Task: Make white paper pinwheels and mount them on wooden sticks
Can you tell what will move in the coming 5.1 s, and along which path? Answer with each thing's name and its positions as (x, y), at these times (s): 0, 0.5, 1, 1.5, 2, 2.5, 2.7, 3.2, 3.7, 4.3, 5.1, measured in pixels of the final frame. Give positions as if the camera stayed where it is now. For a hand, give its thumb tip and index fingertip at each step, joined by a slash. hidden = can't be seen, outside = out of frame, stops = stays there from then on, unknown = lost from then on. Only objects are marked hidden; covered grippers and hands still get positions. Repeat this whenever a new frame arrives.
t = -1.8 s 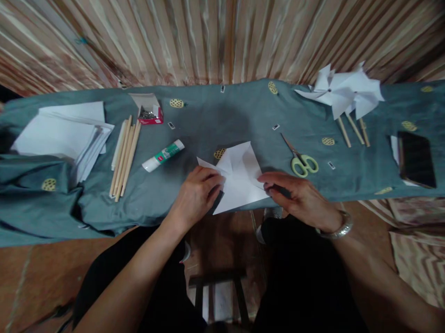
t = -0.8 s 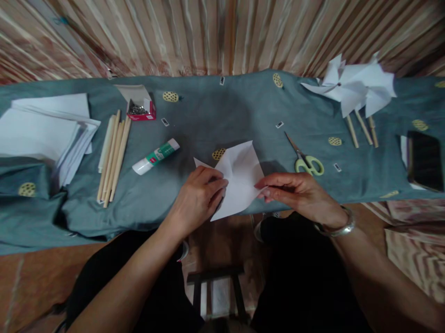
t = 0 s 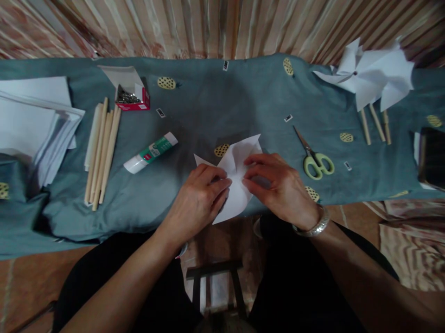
left hand: (229, 190)/(234, 184) (228, 190)/(235, 183) (228, 190)/(236, 183) (229, 190)/(236, 184) (221, 187)/(230, 174) (221, 190)/(235, 179) (223, 192)/(238, 178) (226, 192)/(239, 180) (226, 192)/(238, 181) (221, 190)/(235, 182) (216, 191)/(231, 184)
right hand: (249, 178)/(244, 183) (246, 177)/(243, 182) (244, 176)/(242, 181) (244, 176)/(240, 182) (241, 176)/(241, 180) (241, 177)/(242, 179) (241, 177)/(242, 179) (241, 177)/(242, 178) (242, 179)/(236, 180) (240, 189)/(228, 179) (244, 187)/(230, 180)

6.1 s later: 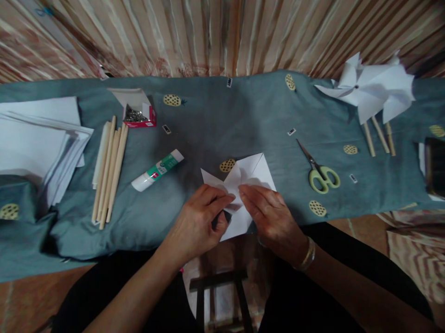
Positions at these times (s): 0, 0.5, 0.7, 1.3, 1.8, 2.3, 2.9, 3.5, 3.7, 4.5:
white paper pinwheel without a stick: (236, 192) (237, 192) (241, 195) (246, 199) (243, 196) (241, 193) stops
left hand: (221, 211)/(237, 200) (218, 211)/(233, 201) (217, 211)/(233, 201) (225, 211)/(236, 204) (230, 201)/(234, 198) (230, 200)/(233, 197) (233, 201)/(233, 202) (249, 216)/(248, 198) stops
right hand: (252, 211)/(236, 195) (251, 205)/(233, 195) (273, 194)/(251, 179) (274, 209)/(265, 203) (262, 208)/(259, 207) (256, 198)/(255, 201) (257, 195)/(256, 199) stops

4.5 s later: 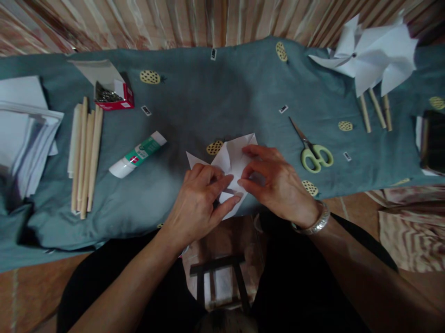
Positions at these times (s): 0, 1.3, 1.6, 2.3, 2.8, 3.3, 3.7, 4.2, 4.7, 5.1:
left hand: (239, 199)/(234, 180) (236, 195)/(234, 180) (237, 196)/(234, 181) (241, 197)/(235, 182) (242, 199)/(235, 182) (242, 199)/(235, 180) (242, 200)/(236, 182) (242, 201)/(236, 180) (237, 204)/(237, 180) (217, 210)/(223, 183)
right hand: (243, 179)/(243, 180) (250, 160)/(261, 146) (255, 154)/(255, 152) (248, 176)/(234, 173) (249, 178)/(236, 176) (245, 181)/(231, 178) (245, 182)/(233, 177) (244, 184)/(232, 177) (246, 185)/(229, 179) (247, 186)/(231, 179)

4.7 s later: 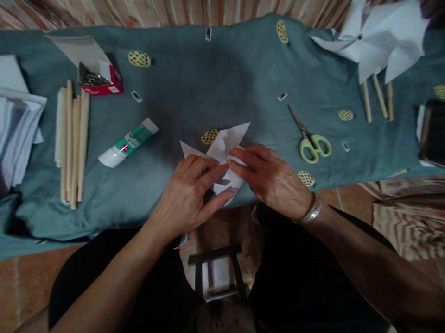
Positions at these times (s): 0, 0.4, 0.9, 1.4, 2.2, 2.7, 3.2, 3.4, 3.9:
left hand: (231, 194)/(231, 170) (211, 200)/(217, 173) (204, 178)/(207, 177) (213, 168)/(209, 174) (214, 166)/(209, 173) (215, 167)/(209, 173) (215, 166)/(209, 173) (215, 166)/(209, 173) (219, 166)/(210, 172)

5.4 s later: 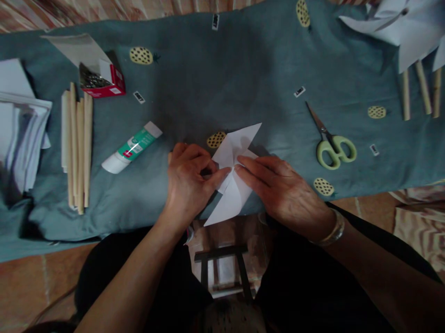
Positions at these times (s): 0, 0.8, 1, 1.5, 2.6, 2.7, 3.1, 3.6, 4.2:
white paper pinwheel without a stick: (232, 169) (232, 168) (230, 170) (224, 169) (223, 168) (222, 171) (223, 186) (211, 183) (216, 186)
left hand: (230, 168)/(216, 176) (228, 165)/(216, 177) (225, 164)/(216, 175) (192, 165)/(197, 165) (230, 200)/(227, 188) (229, 200)/(226, 188) (196, 198)/(222, 174) (229, 213)/(211, 178) (232, 230)/(216, 171)
right hand: (254, 187)/(231, 172) (247, 186)/(230, 173) (251, 185)/(233, 174) (247, 193)/(231, 175) (240, 180)/(226, 177) (241, 181)/(225, 178) (239, 208)/(222, 181) (233, 216)/(215, 188) (240, 212)/(223, 185)

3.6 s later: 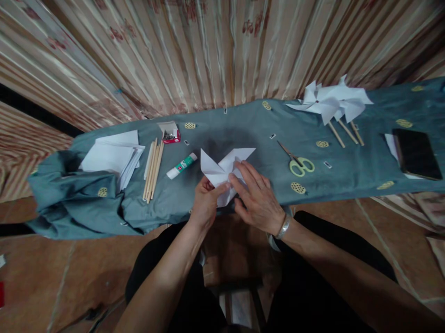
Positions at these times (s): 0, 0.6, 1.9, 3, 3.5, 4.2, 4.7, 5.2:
white paper pinwheel without a stick: (226, 174) (228, 174) (225, 175) (193, 165) (106, 161) (93, 168) stops
left hand: (234, 182)/(226, 172) (235, 185)/(228, 168) (230, 178)/(226, 172) (189, 168)/(185, 164) (108, 166)/(102, 165) (89, 173)/(86, 171) (90, 174)/(89, 171) (92, 173)/(93, 173)
right hand: (239, 198)/(228, 176) (243, 196)/(231, 171) (240, 201)/(226, 177) (216, 156)/(215, 154) (172, 137)/(167, 139) stops

